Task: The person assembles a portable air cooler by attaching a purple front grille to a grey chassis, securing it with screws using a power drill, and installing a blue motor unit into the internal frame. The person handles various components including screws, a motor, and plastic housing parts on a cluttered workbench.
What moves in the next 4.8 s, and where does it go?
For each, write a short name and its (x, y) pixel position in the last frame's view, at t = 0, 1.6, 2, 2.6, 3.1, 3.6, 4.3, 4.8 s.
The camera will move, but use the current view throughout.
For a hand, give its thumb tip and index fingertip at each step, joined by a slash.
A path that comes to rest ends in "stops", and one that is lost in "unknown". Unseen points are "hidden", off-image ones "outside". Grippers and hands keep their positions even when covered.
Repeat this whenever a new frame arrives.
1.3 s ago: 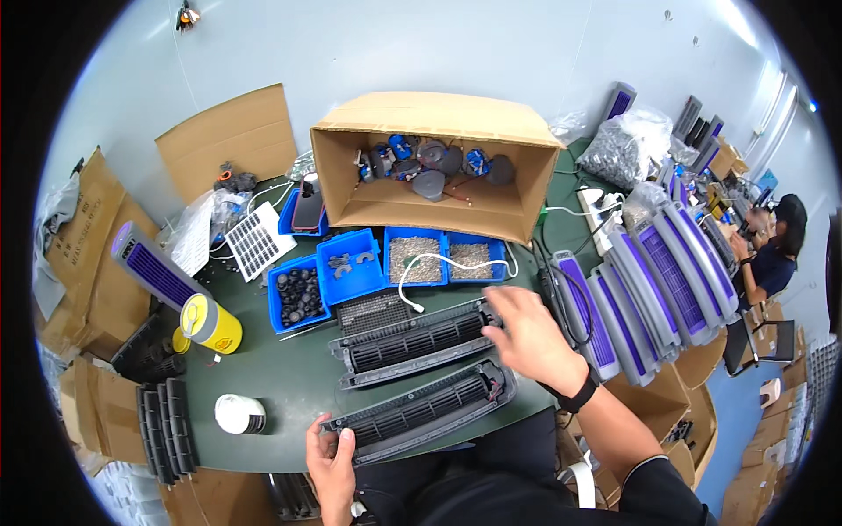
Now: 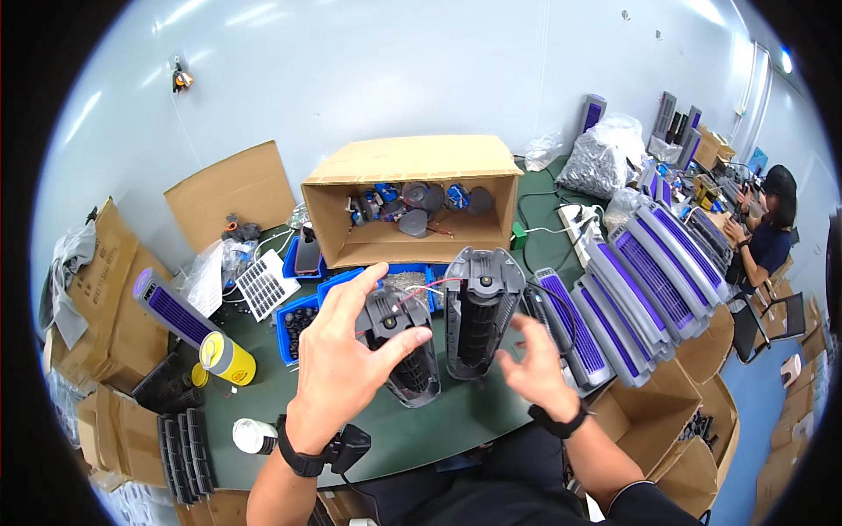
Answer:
grey cap with blue wired unit: (413, 222) (413, 222) (413, 222) (413, 222) (413, 222) (413, 222) (402, 224) (374, 261)
left hand: (419, 337)/(376, 270) (397, 339)/(362, 304) (407, 357)/(377, 320) (397, 347)/(381, 311) (342, 349)/(331, 298) (356, 305)/(349, 288) (379, 246)/(377, 254) (361, 248)/(383, 258)
right hand: (505, 348)/(513, 318) (480, 307)/(484, 272) (476, 323)/(478, 284) (485, 313)/(474, 286) (535, 253)/(482, 237) (436, 216)/(450, 199) (403, 241)/(413, 232) (465, 205)/(469, 189)

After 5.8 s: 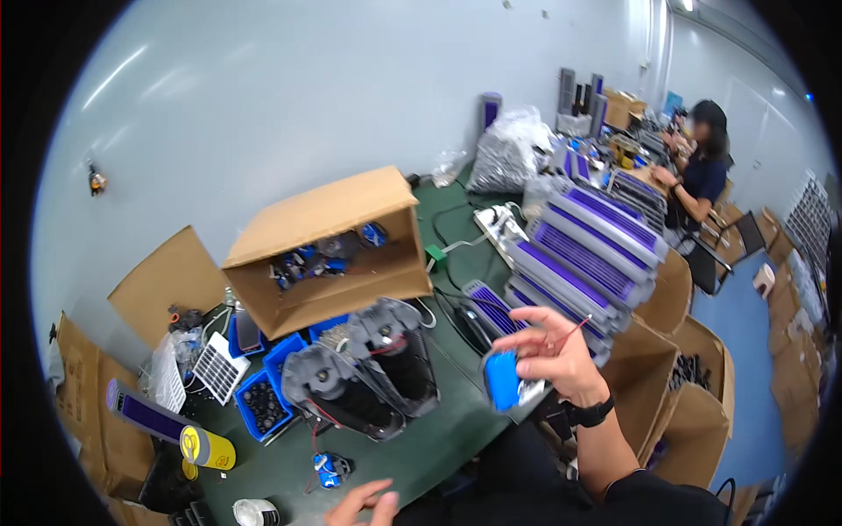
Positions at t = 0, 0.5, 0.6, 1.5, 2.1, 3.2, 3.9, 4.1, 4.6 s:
grey cap with blue wired unit: (509, 379) (449, 459) (441, 459) (438, 458) (432, 468) (413, 466) (418, 466) (408, 465) (409, 468)
left hand: (392, 493)/(383, 472) (453, 463)/(437, 436) (441, 462)/(429, 438) (397, 441)/(414, 428) (392, 448)/(442, 434) (372, 451)/(408, 441) (384, 459)/(406, 441) (367, 456)/(399, 439) (368, 457)/(400, 440)
right hand: (517, 370)/(510, 313) (456, 468)/(443, 435) (451, 468)/(445, 450) (435, 469)/(450, 458) (437, 475)/(417, 449) (429, 450)/(428, 449) (426, 453)/(434, 458) (422, 452)/(431, 457) (427, 463)/(439, 463)

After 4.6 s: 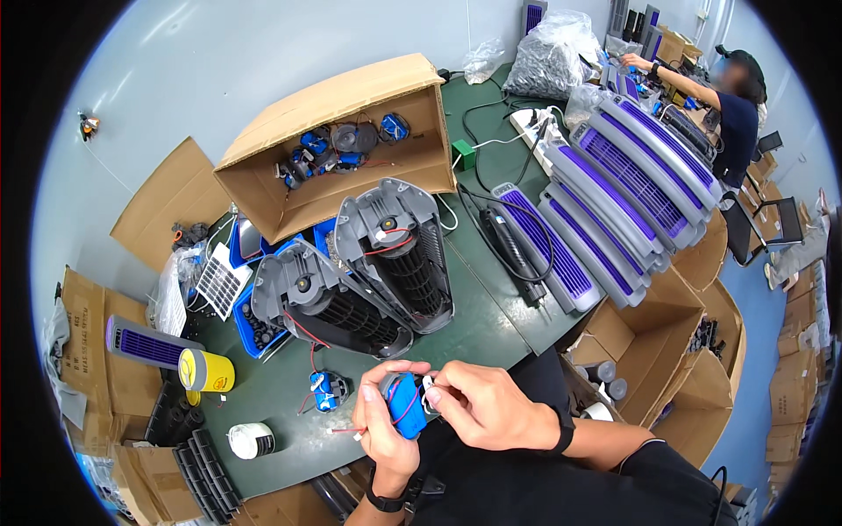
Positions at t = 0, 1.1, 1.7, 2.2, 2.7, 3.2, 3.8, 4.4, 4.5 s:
grey fan housing with black rotor: (399, 254) (399, 254) (399, 254) (402, 257) (428, 320) (439, 324) (428, 320) (436, 320) (438, 319)
grey cap with blue wired unit: (409, 402) (393, 402) (409, 415) (317, 409) (414, 280) (445, 289) (429, 271) (449, 287) (457, 289)
left hand: (362, 387)/(402, 365) (340, 373)/(394, 361) (364, 384)/(411, 374) (251, 363)/(329, 345) (388, 284)/(405, 229) (452, 294)/(440, 234) (423, 271)/(408, 220) (465, 303)/(424, 231) (469, 307)/(431, 235)
right hand: (430, 396)/(444, 396) (428, 406)/(445, 407) (431, 399)/(461, 406) (400, 296)/(386, 221) (430, 377)/(409, 298) stops

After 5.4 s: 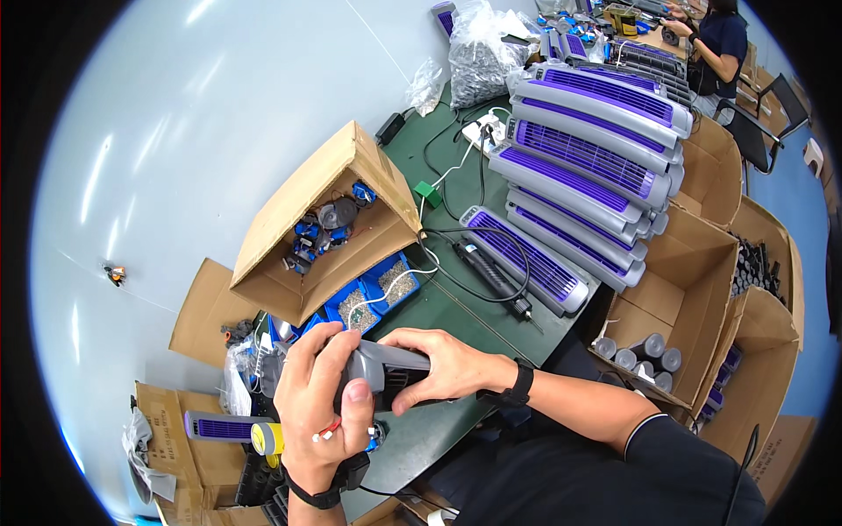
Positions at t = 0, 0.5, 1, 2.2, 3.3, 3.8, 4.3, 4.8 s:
grey fan housing with black rotor: (399, 375) (397, 373) (398, 377) (425, 372) (422, 258) stops
grey cap with blue wired unit: (376, 434) (376, 434) (376, 434) hidden (375, 429) (406, 435) (423, 435) (424, 443)
grey cap with blue wired unit: (362, 371) (359, 369) (368, 378) (339, 378) (384, 214) stops
left hand: (363, 378)/(349, 337) (372, 381)/(348, 331) (372, 389)/(352, 330) (363, 317)/(365, 341) (401, 431)/(351, 421) (434, 439)/(388, 412) (412, 440)/(401, 421) (432, 476)/(410, 427)
right hand: (394, 414)/(376, 357) (394, 413)/(375, 351) (396, 418)/(375, 354) (461, 397)/(409, 374) (431, 311)/(443, 259) (430, 431)/(420, 408) (433, 444)/(416, 415) (434, 453)/(419, 426)

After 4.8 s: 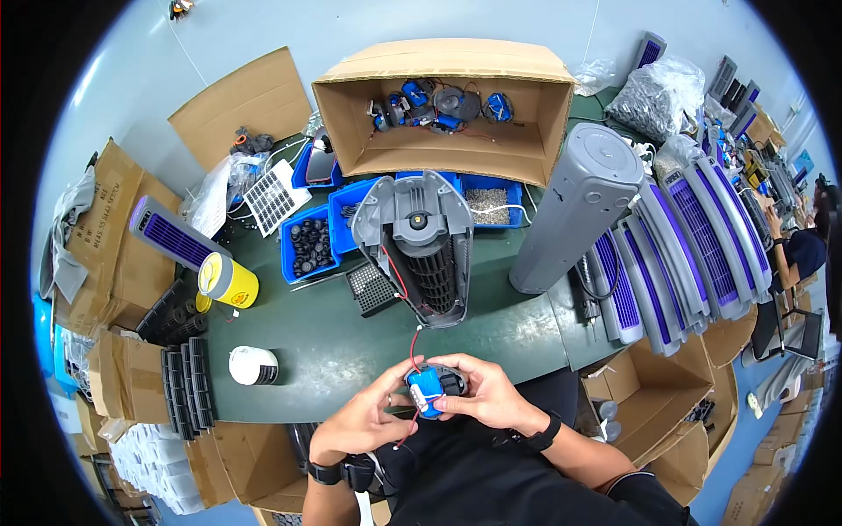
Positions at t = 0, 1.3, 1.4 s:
left hand: (421, 428)/(421, 361) (401, 371)/(405, 353) (401, 371)/(403, 352)
right hand: (435, 403)/(427, 364) (427, 386)/(431, 377) (428, 386)/(431, 376)

